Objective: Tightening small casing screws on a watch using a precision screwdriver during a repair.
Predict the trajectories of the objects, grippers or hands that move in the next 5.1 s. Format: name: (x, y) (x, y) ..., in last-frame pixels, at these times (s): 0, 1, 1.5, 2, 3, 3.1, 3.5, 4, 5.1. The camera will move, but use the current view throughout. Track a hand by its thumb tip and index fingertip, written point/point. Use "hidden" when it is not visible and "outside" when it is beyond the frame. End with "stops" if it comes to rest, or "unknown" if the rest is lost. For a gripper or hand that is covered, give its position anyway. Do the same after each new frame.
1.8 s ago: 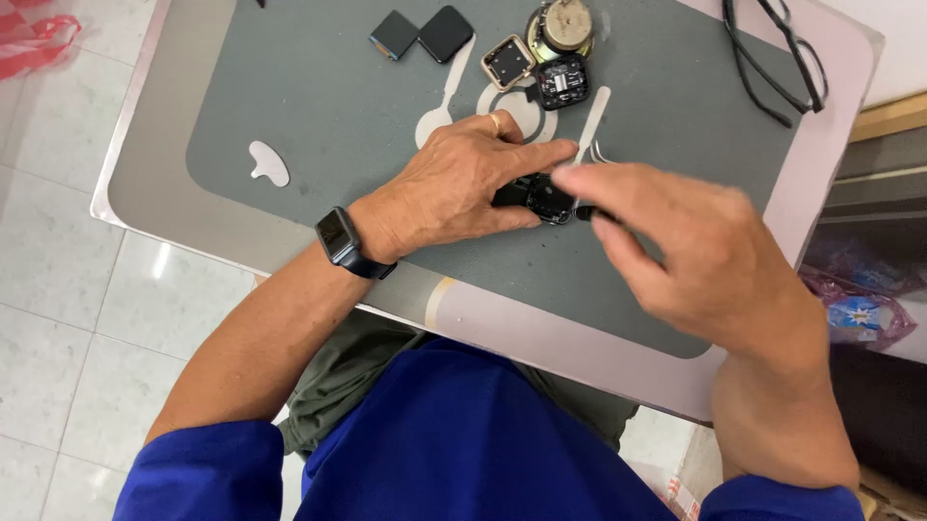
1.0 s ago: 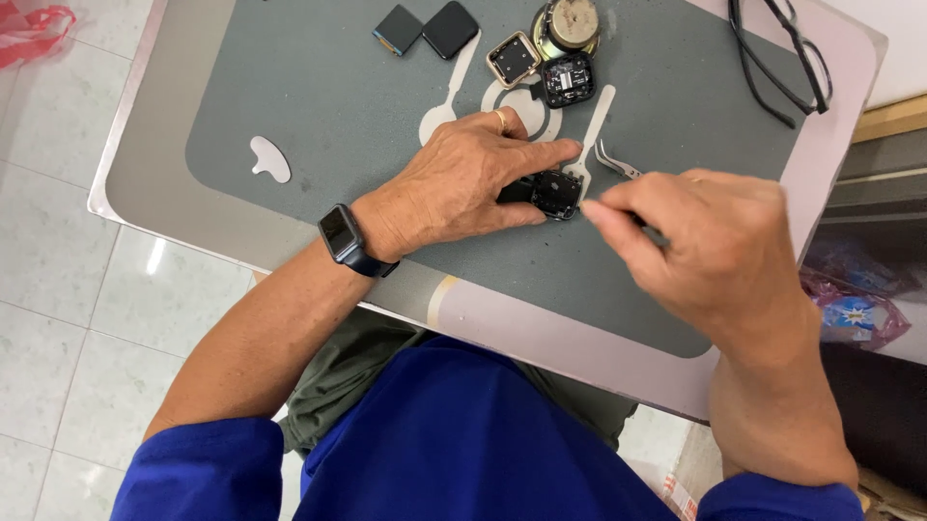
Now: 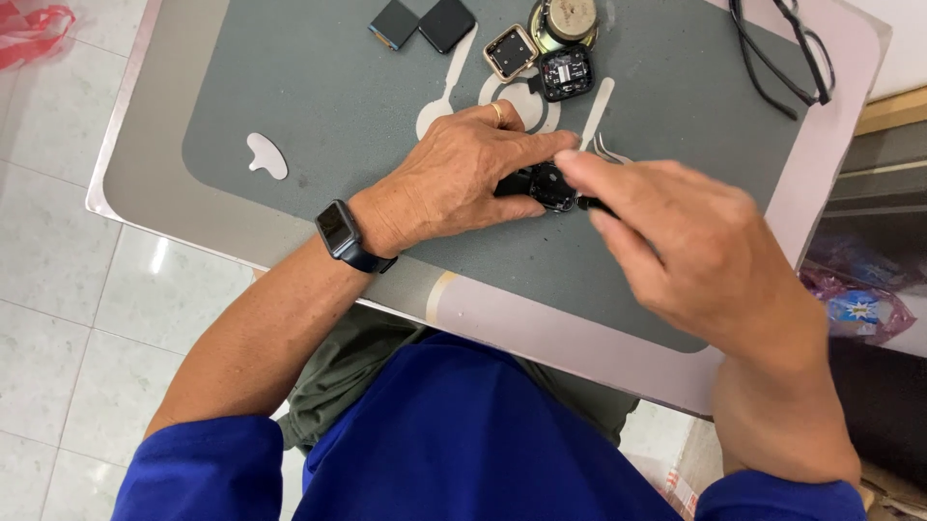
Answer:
black precision screwdriver: (600, 207) (609, 202) (630, 193) (633, 206) (610, 198) (641, 189) (638, 186) (623, 196) (632, 190)
right hand: (605, 206)/(575, 165) (605, 194)/(582, 162) (620, 189)/(603, 150) (604, 195)/(630, 207) (609, 191)/(583, 161) (603, 163)/(611, 143) (613, 161)/(605, 126) (616, 177)/(589, 152) (600, 172)/(600, 145)

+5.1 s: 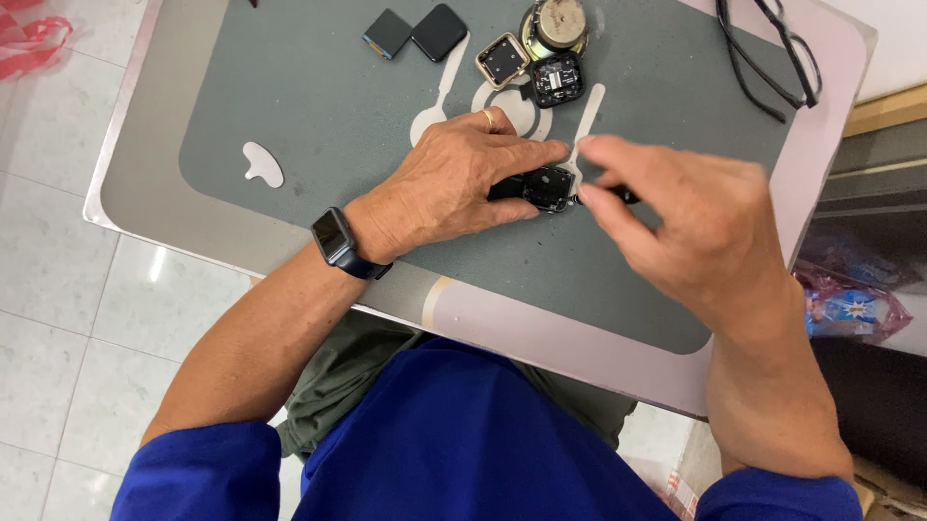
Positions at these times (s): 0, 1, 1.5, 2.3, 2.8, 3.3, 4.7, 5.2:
black precision screwdriver: (623, 194) (612, 199) (636, 189) (615, 196) (614, 199) (642, 201) (638, 188) (622, 196)
left hand: (533, 212)/(562, 145) (534, 209)/(564, 146) (534, 209)/(561, 148) (536, 208)/(565, 144) (534, 208)/(561, 145) (534, 210)/(562, 145) (532, 212)/(561, 146) (535, 205)/(551, 168)
right hand: (591, 176)/(590, 150) (597, 190)/(580, 163) (608, 163)/(610, 145) (611, 188)/(583, 154) (606, 194)/(591, 171) (601, 178)/(645, 202) (614, 164)/(609, 139) (618, 196)/(604, 136)

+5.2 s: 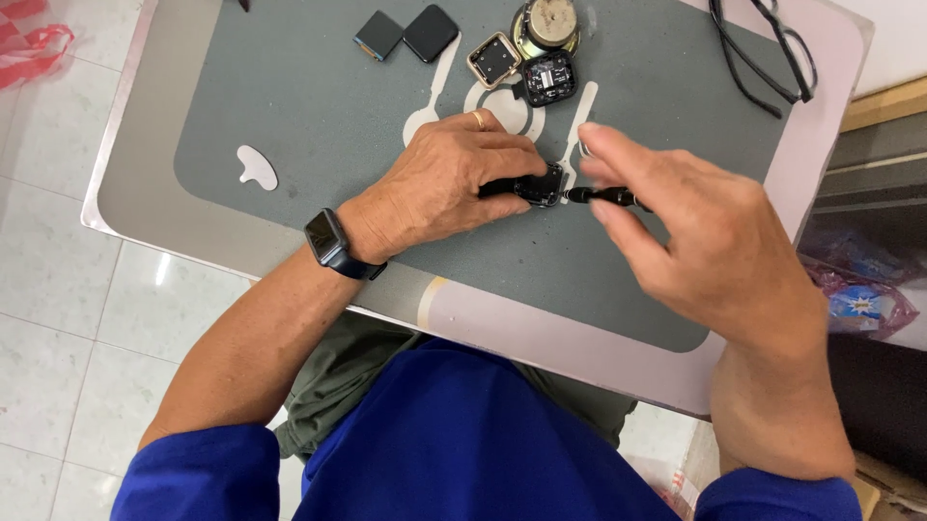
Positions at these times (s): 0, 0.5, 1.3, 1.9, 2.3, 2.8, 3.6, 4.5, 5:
black precision screwdriver: (611, 195) (612, 190) (599, 205) (600, 199) (591, 203) (631, 191) (602, 186) (598, 190) (555, 199)
opened black smartwatch with strap: (540, 184) (539, 182) (538, 185) (539, 184) (539, 184) (539, 179) (544, 172) (534, 175) (521, 178)
left hand: (528, 205)/(542, 169) (523, 204)/(499, 188) (521, 208)/(552, 111) (518, 209)/(556, 127) (520, 210)/(553, 129) (517, 202)/(552, 130) (540, 209)/(560, 116) (531, 216)/(573, 121) (520, 205)/(565, 118)
right hand: (608, 195)/(592, 135) (604, 183)/(582, 147) (600, 202)/(569, 171) (602, 194)/(570, 159) (598, 202)/(559, 166) (589, 169)/(604, 132) (598, 182)/(574, 131) (592, 183)/(572, 146) (574, 200)/(533, 176)

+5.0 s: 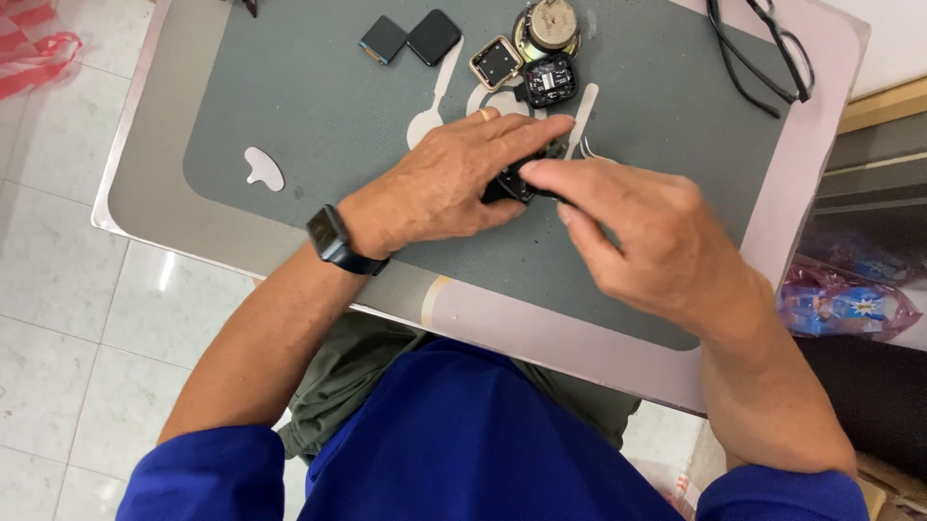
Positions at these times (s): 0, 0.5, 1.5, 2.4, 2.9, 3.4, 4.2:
black precision screwdriver: (556, 197) (535, 173) (620, 172) (612, 186) (619, 171) (615, 180) (600, 184)
opened black smartwatch with strap: (523, 178) (516, 175) (545, 178) stops
left hand: (522, 204)/(565, 118) (518, 202)/(557, 128) (538, 206)/(550, 148) (530, 201)/(568, 121) (528, 203)/(571, 124) (532, 201)/(575, 121) (535, 207)/(574, 134)
right hand: (574, 198)/(534, 174) (526, 163)/(515, 140) (594, 158)/(590, 125) (608, 183)/(579, 143) (610, 155)/(585, 120) (597, 163)/(587, 143) (618, 182)/(583, 156)

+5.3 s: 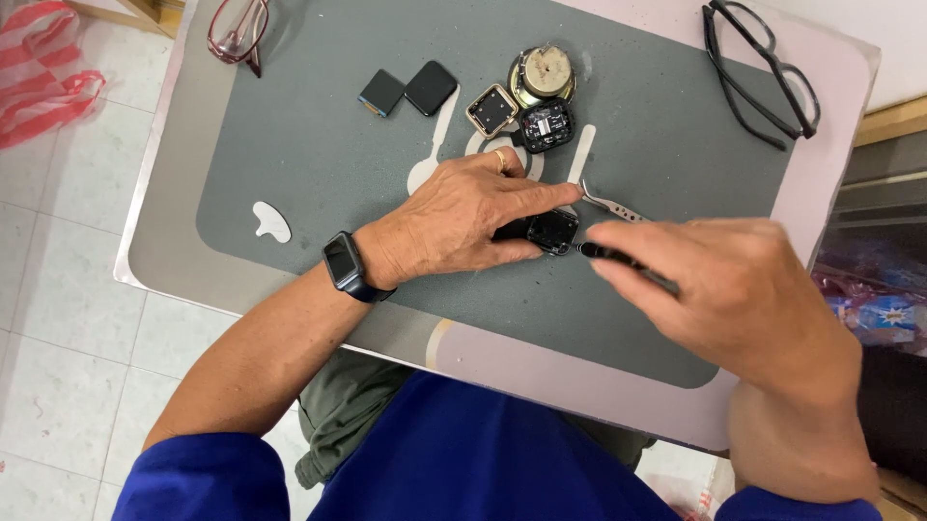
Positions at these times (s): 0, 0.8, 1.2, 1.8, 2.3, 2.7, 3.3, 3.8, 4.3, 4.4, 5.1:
black precision screwdriver: (617, 258) (622, 240) (607, 251) (610, 245) (616, 245) (620, 245) (611, 249) (615, 241) (587, 250) (622, 254) (617, 237)
right hand: (603, 259)/(600, 239) (608, 234)/(591, 194) (618, 256)/(573, 220) (603, 246)/(579, 206) (584, 243)/(561, 226) (589, 238)/(591, 211) (581, 241)/(575, 214) (610, 237)/(579, 196) (597, 240)/(561, 213) (581, 221)/(575, 201) (579, 214)/(583, 190)

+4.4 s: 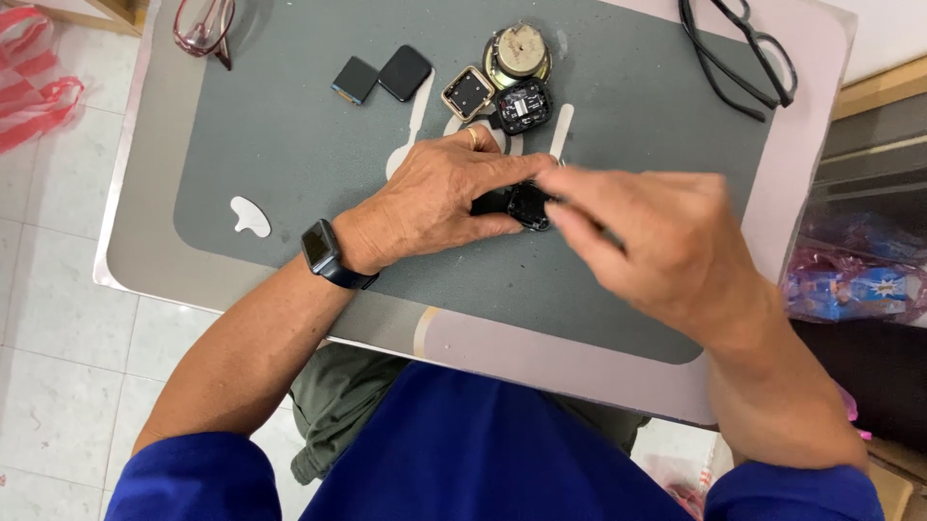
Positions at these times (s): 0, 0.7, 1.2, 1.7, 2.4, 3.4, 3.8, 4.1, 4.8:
black precision screwdriver: (600, 229) (594, 213) (584, 217) (572, 222) (562, 221) (577, 224) (579, 220) (557, 228) (557, 228)
right hand: (558, 198)/(550, 178) (556, 192)/(558, 166) (581, 200)/(552, 157) (585, 198)/(546, 171) (582, 208)/(535, 178) (588, 223)/(541, 190) (568, 212)/(545, 184) (578, 219)/(529, 194) (577, 224)/(531, 194)

